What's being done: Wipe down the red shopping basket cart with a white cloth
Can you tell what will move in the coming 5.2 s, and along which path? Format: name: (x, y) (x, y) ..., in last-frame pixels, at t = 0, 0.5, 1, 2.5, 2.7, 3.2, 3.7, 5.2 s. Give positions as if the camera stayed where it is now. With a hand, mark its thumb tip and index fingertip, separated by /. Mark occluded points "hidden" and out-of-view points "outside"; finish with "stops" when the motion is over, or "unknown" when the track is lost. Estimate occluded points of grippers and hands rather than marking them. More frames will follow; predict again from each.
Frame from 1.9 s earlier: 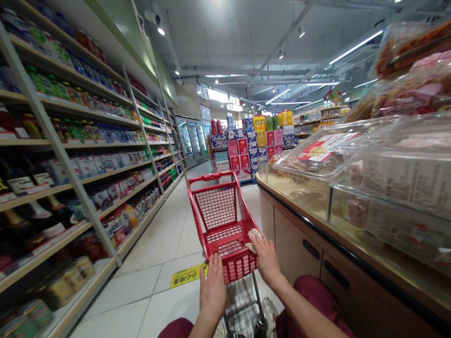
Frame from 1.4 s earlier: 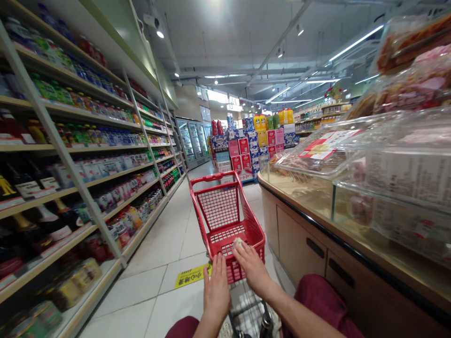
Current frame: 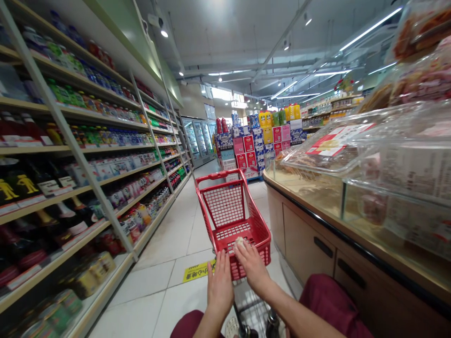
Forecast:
white cloth: (240, 244) (232, 249) (243, 243) (262, 234) (237, 247) (258, 237) (236, 246) hidden
left hand: (221, 283)/(226, 255) (203, 283)/(207, 255) (222, 276)/(228, 252) (222, 277)/(228, 252) (223, 278)/(228, 253) (225, 278)/(230, 254) (224, 278)/(230, 253) (209, 257)/(216, 234)
right hand: (250, 257)/(237, 247) (234, 258)/(225, 246) (249, 252)/(240, 244) (259, 249)/(250, 239) (250, 257)/(239, 249) (258, 250)/(248, 238) (247, 259)/(235, 251) unknown

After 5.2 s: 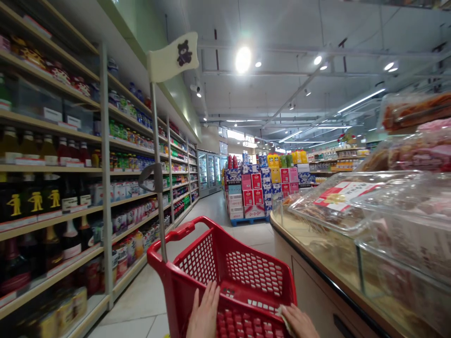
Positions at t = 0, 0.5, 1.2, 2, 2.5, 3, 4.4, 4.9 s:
red shopping basket cart: (229, 286) (221, 289) (219, 302) (223, 309) (234, 314) stops
white cloth: hidden (258, 282) (264, 283) (221, 289) (226, 287) (229, 286) (272, 284) (307, 284)
left hand: (204, 318)/(216, 286) (206, 327)/(211, 289) (212, 326)/(214, 290) (167, 320)/(174, 281) (155, 319)/(166, 282) (166, 313)/(175, 278) (195, 326)/(204, 288) (194, 326)/(203, 288)

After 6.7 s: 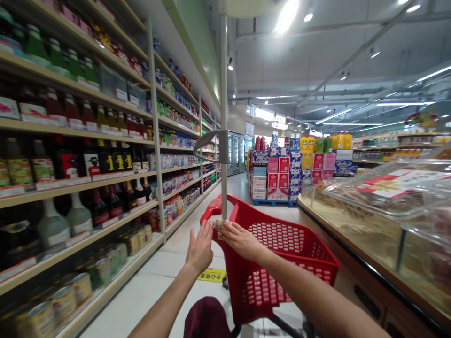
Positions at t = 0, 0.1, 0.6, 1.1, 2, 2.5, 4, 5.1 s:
white cloth: (219, 226) (218, 212) (219, 171) (219, 194) (218, 200) (221, 203) (267, 269) (323, 270)
left hand: (206, 249)/(213, 224) (206, 249)/(213, 224) (206, 249)/(213, 224) (206, 250)/(214, 224) (202, 246)/(211, 220) (205, 245)/(214, 220) (240, 262)/(247, 240) (279, 279)/(286, 259)
right hand: (226, 230)/(216, 224) (226, 227)/(217, 219) (229, 199)/(217, 190) (229, 204)/(216, 196) (231, 219)/(218, 212) (229, 225)/(219, 216) (272, 277)/(263, 266) (334, 286)/(320, 268)

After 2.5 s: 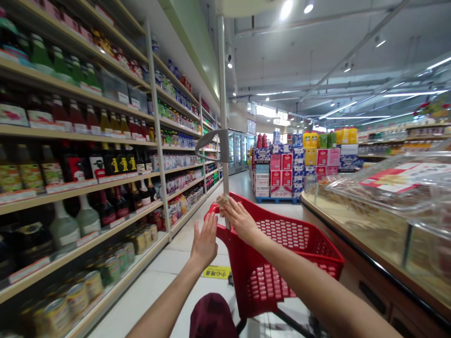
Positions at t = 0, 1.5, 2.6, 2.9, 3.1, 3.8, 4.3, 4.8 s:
white cloth: (223, 202) (269, 267) (327, 268) (335, 248) (327, 270) (296, 266) (277, 256) (260, 228)
left hand: (208, 243)/(216, 219) (242, 260)/(249, 239) (282, 277)/(289, 257) (287, 282)/(294, 260) (286, 277)/(294, 257) (272, 272)/(276, 250) (257, 266)/(261, 245) (244, 264)/(250, 243)
right hand: (231, 224)/(221, 215) (275, 275)/(266, 264) (338, 284)/(324, 266) (344, 275)/(335, 255) (340, 285)/(326, 263) (306, 275)/(291, 259) (286, 266)/(274, 253) (273, 257)/(262, 243)

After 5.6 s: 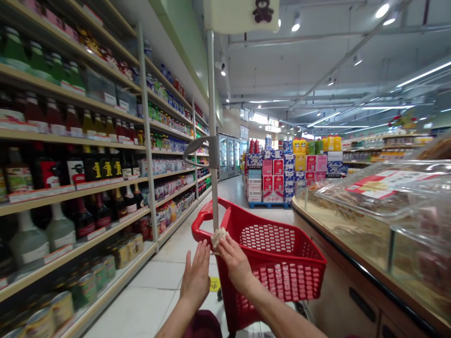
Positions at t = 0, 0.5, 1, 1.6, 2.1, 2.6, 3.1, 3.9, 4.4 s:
white cloth: (219, 238) (231, 272) (266, 250) (296, 282) (317, 258) (328, 277) (296, 274) (261, 258) (235, 243)
left hand: (202, 276)/(209, 249) (213, 273)/(219, 248) (246, 274)/(254, 251) (271, 282)/(280, 260) (283, 283)/(288, 260) (284, 283)/(290, 260) (270, 279)/(275, 255) (237, 279)/(243, 255) (217, 275)/(223, 250)
right hand: (227, 263)/(217, 253) (235, 269)/(224, 262) (278, 272)/(267, 260) (305, 284)/(291, 274) (328, 282)/(315, 266) (338, 286)/(322, 273) (307, 282)/(293, 269) (270, 275)/(258, 263) (246, 268)/(234, 257)

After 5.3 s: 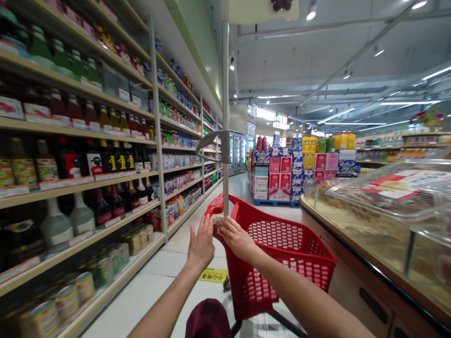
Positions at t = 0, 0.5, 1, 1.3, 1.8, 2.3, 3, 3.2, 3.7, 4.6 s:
white cloth: (218, 222) (218, 203) (218, 194) (218, 201) (218, 184) (219, 172) (219, 183) (221, 216) (264, 237) (311, 247)
left hand: (208, 243)/(213, 220) (213, 244)/(216, 224) (213, 247)/(216, 225) (214, 249)/(216, 225) (214, 250)/(216, 225) (215, 251)/(217, 225) (216, 250)/(216, 225) (214, 250)/(216, 225) (240, 254)/(244, 233) (265, 261)/(266, 242)
right hand: (224, 233)/(216, 227) (224, 211)/(214, 207) (224, 206)/(216, 200) (224, 208)/(216, 202) (225, 200)/(217, 194) (227, 197)/(218, 190) (227, 205)/(217, 198) (228, 227)/(218, 220) (268, 248)/(259, 237) (325, 265)/(312, 250)

